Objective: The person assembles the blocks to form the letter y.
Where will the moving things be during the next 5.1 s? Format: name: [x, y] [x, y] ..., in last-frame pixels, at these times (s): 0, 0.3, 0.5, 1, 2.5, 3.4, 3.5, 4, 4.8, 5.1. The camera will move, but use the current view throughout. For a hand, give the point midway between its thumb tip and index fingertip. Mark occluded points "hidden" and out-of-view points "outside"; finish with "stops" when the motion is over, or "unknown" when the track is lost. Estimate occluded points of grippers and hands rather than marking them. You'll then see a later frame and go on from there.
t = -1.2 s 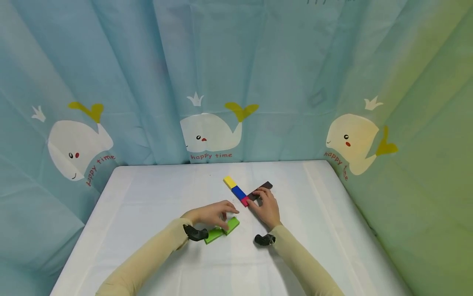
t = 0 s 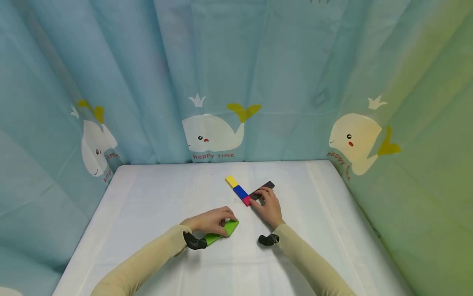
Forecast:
green rectangular block: [231, 227] [237, 215] [238, 215] [239, 211] stops
green rectangular block: [213, 238] [213, 238] [213, 238] [213, 238] [213, 238] [213, 238] [213, 238] [213, 238] [218, 239] [216, 227]
left hand: [243, 229] [246, 216] [247, 218] [247, 213] [247, 209] [228, 222] [222, 229] [218, 239] [229, 238] [226, 228]

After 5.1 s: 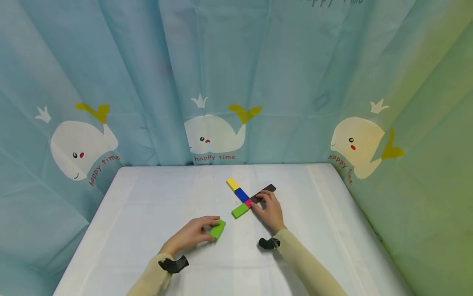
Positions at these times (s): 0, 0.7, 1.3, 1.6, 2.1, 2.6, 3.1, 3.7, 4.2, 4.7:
green rectangular block: [217, 229] [219, 228] [220, 225] [220, 222] [222, 221] [225, 220] stops
left hand: [227, 231] [228, 232] [228, 227] [228, 225] [230, 223] [233, 221] stops

